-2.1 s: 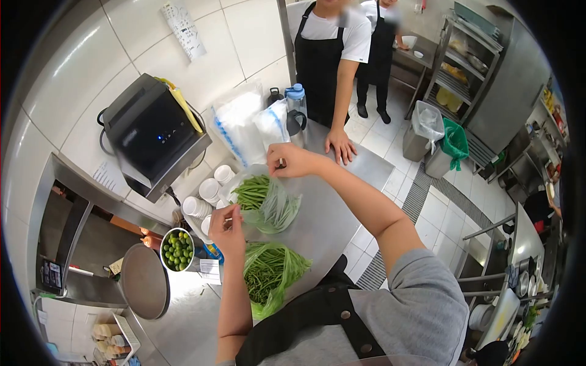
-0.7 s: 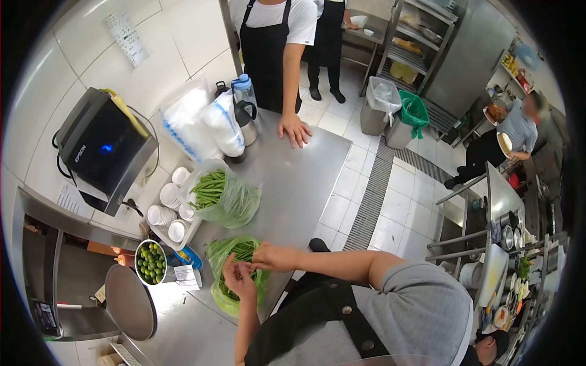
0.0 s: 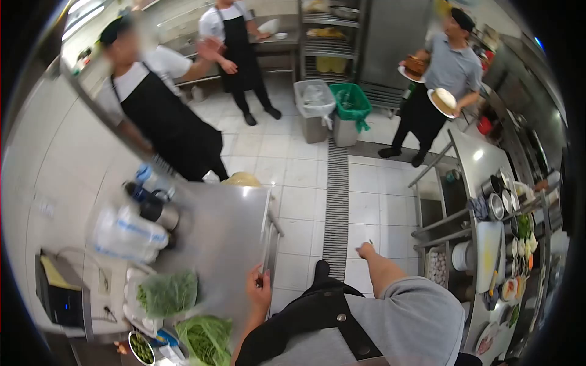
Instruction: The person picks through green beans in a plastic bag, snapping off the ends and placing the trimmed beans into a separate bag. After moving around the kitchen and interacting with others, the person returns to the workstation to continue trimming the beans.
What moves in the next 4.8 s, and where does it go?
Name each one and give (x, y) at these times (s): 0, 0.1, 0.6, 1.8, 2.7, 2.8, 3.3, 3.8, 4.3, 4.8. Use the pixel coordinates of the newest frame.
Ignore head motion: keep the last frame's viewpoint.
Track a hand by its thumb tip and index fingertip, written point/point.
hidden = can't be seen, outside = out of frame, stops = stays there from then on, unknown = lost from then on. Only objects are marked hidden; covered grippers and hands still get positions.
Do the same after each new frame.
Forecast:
green plastic bag of beans: (205, 340) (205, 340) (205, 340) (205, 340) (205, 345) (204, 346) (206, 343) (205, 344) (194, 348) (189, 355)
left hand: (268, 273)/(263, 272) (271, 253)/(261, 245) (266, 232)/(243, 214) (254, 311)/(249, 302) outside/(186, 365) outside/(182, 364) (202, 360)/(197, 355) outside/(196, 365) outside/(176, 359) (175, 361)/(175, 356)
right hand: (354, 248)/(362, 250) (374, 248)/(378, 252) (382, 257)/(383, 257) (239, 93)/(266, 57) (196, 345)/(194, 340) (188, 337)/(187, 333) (195, 340)/(191, 335) (201, 337)/(201, 333) (188, 334)/(190, 330) (187, 364)/(191, 363)

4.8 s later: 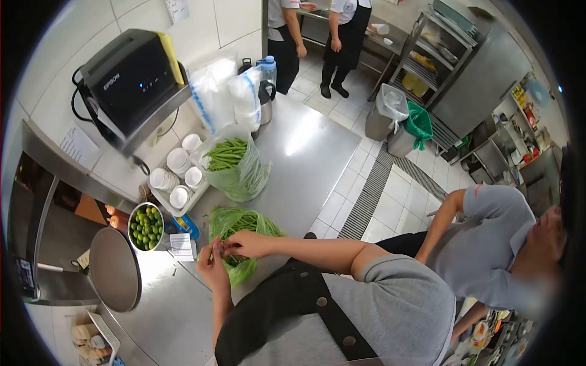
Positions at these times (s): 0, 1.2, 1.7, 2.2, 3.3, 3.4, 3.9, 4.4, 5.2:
left hand: (215, 245)/(216, 239) (230, 249)/(229, 247) (233, 251)/(232, 250) (230, 249)/(229, 248) (227, 250)/(227, 251) (221, 251)/(223, 251) (238, 248)/(237, 245) (236, 251)/(233, 249) (222, 249)/(224, 251)
right hand: (228, 255)/(231, 255) (237, 248)/(231, 244) (237, 242)/(239, 239) (236, 246)/(239, 242) (243, 232)/(237, 226) (242, 232)/(235, 226) (244, 239)/(241, 236) (236, 248)/(238, 246) (231, 247)/(232, 245)

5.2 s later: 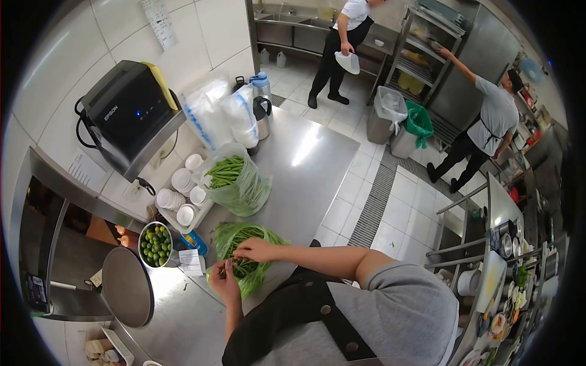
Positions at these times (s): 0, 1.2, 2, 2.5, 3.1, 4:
left hand: (227, 261)/(230, 264) (210, 272)/(216, 274) (223, 266)/(232, 278) (229, 266)/(235, 277) (241, 265)/(243, 262) (232, 259)/(231, 257)
right hand: (236, 260)/(237, 258) (241, 261)/(237, 258) (254, 245)/(255, 232) (249, 245)/(246, 235) (245, 245)/(247, 239) (233, 253)/(234, 249)

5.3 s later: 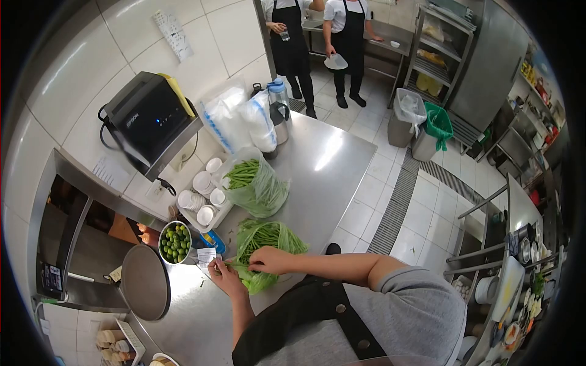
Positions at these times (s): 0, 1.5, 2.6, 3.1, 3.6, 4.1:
green plastic bag of beans: (266, 251) (260, 253) (260, 253) (260, 253) (260, 253) (253, 256)
handful of green beans: hidden hidden (234, 268) (224, 267) (212, 258) (225, 278)
left hand: (218, 259)/(220, 260) (243, 260)/(247, 255) (242, 258)/(238, 254) (232, 255)/(229, 254) (219, 245)/(219, 246) (214, 269)/(217, 265)
right hand: (250, 271)/(254, 267) (256, 242)/(252, 236) (243, 255)/(243, 251) (252, 246)/(257, 240) (244, 258)/(245, 256) (265, 249)/(260, 246)

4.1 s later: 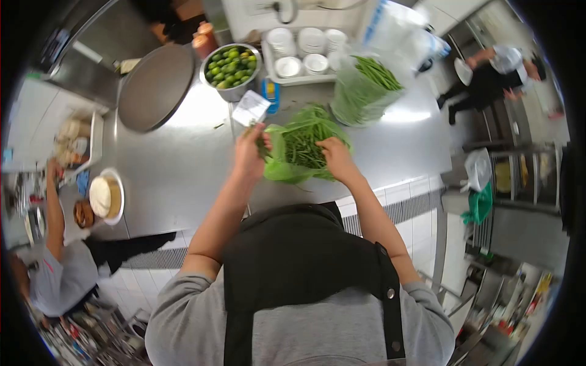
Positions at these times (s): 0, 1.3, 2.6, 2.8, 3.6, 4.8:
handful of green beans: (261, 145) (283, 194) (217, 153) (218, 146) (182, 137) (215, 188)
left hand: (259, 126)/(264, 125) (283, 182)/(291, 173) (227, 151)/(225, 147) (230, 144)/(230, 141) (191, 123)/(196, 122) (227, 165)/(219, 182)
right hand: (323, 151)/(320, 144) (319, 126)/(317, 119) (225, 137)/(233, 139) (232, 134)/(239, 135) (210, 154)/(216, 155) (320, 145)/(322, 134)

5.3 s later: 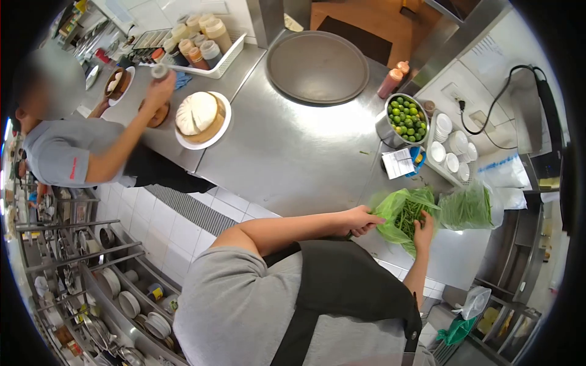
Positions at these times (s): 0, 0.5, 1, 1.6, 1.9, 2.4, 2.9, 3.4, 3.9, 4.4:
handful of green beans: (358, 226) (366, 222) (402, 197) (391, 172) (381, 164) (352, 147) (387, 183) (385, 197) (378, 213) (369, 214)
single long green bean: hidden hidden (425, 210) (413, 191) (402, 187) (373, 156) (395, 203) (388, 215) hidden hidden
left hand: (384, 220)/(366, 225) (391, 217)/(381, 230) (415, 212)/(414, 206) (414, 175)/(413, 173) (403, 163)/(401, 164) (378, 143)/(375, 141) (405, 198)/(402, 194) (399, 209)/(395, 206) (387, 223)/(384, 220) (381, 205)/(379, 207)
right hand: (415, 221)/(421, 215) (417, 224)/(421, 221) (431, 212)/(432, 211) (412, 207)/(411, 208) (401, 214)/(403, 213) (418, 226)/(419, 220) (418, 197)/(419, 194) (412, 204)/(408, 206) (401, 228)/(400, 228) (420, 213)/(420, 216)

